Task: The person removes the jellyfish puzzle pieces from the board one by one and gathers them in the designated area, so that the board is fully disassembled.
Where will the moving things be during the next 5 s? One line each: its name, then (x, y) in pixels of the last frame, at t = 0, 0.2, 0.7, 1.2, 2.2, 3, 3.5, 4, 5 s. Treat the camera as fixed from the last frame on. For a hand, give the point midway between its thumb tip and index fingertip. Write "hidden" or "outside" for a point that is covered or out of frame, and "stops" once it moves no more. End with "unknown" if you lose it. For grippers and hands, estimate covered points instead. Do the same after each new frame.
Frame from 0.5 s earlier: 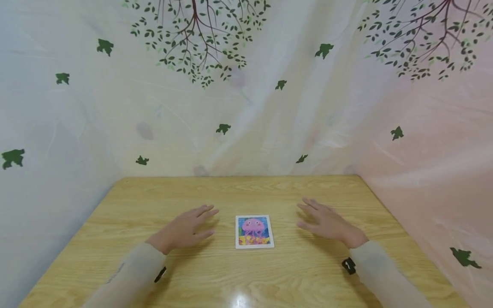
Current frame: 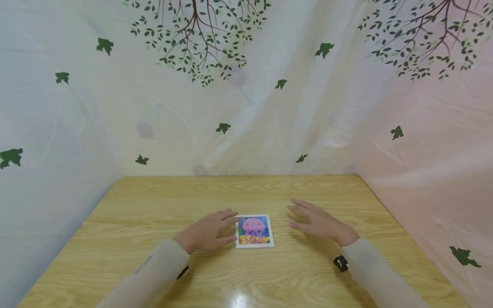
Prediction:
blue and pink corner puzzle piece: (263, 222) (263, 222) (263, 222) (263, 222) (263, 221) (263, 221) (262, 219) (264, 218) (313, 215)
left hand: (240, 228) (247, 232) (256, 236) stops
right hand: (290, 215) (286, 215) (280, 218) (270, 222) (266, 222) (267, 221) (265, 219) (266, 216) (313, 213)

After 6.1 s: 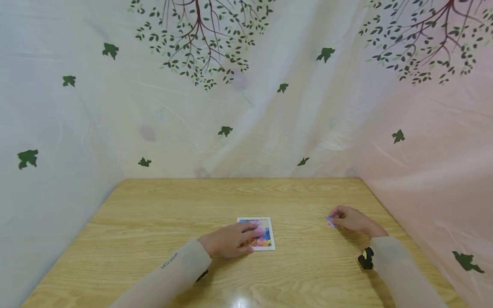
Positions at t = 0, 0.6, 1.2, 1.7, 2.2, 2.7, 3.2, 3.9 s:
right hand: (331, 219) (329, 216) (315, 208) (300, 213) (280, 218) (260, 223) stops

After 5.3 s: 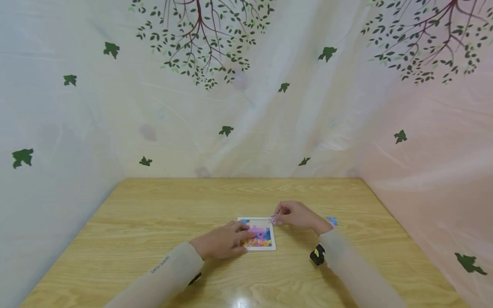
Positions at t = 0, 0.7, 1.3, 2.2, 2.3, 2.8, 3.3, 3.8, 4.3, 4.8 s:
pink jellyfish eyes puzzle piece: (275, 220) (311, 219) (316, 221) stops
right hand: (276, 218) (311, 216) (314, 219) (287, 214) (282, 215) (257, 222) (250, 224) (248, 224) (247, 222) (252, 217)

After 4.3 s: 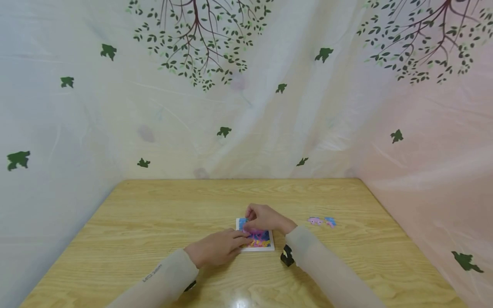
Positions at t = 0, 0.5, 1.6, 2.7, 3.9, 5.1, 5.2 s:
blue corner puzzle piece with pink tab: (243, 224) (251, 221) (301, 220) (301, 220) hidden (300, 219) (300, 219)
right hand: (246, 222) (250, 217) (299, 217) (308, 218) (281, 222) (263, 233) (263, 234)

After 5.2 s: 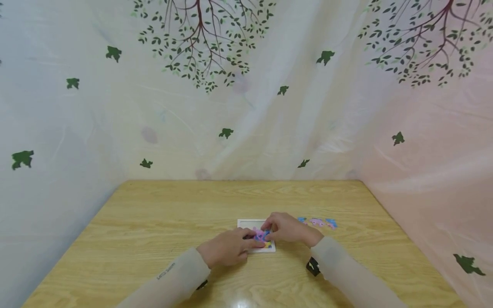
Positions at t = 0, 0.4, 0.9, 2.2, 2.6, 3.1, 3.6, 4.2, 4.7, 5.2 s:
pink and dark blue edge puzzle piece: (266, 234) (265, 234) (265, 233) (273, 228) (301, 228) (326, 230) (337, 233) stops
right hand: (265, 234) (264, 233) (264, 231) (274, 226) (301, 226) (325, 228) (336, 232) (333, 233) (333, 232) (319, 224)

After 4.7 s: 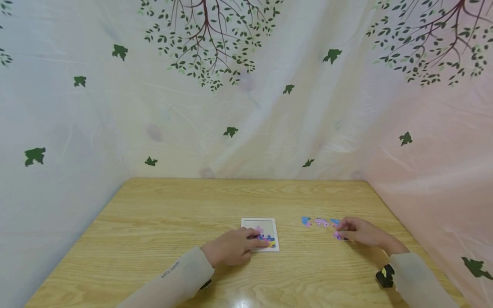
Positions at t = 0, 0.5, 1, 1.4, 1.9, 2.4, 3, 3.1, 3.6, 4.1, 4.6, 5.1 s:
pink jellyfish tentacles puzzle piece: (260, 234) (260, 234) (260, 234) (260, 234) (260, 234) (259, 234) (259, 232) (259, 232) (262, 229) (284, 229) (315, 227) (324, 232)
right hand: (338, 232) (324, 224) (296, 223) (277, 227) (263, 230) (261, 232) (261, 231) (261, 231) (262, 227) (283, 225) (314, 223) (322, 229)

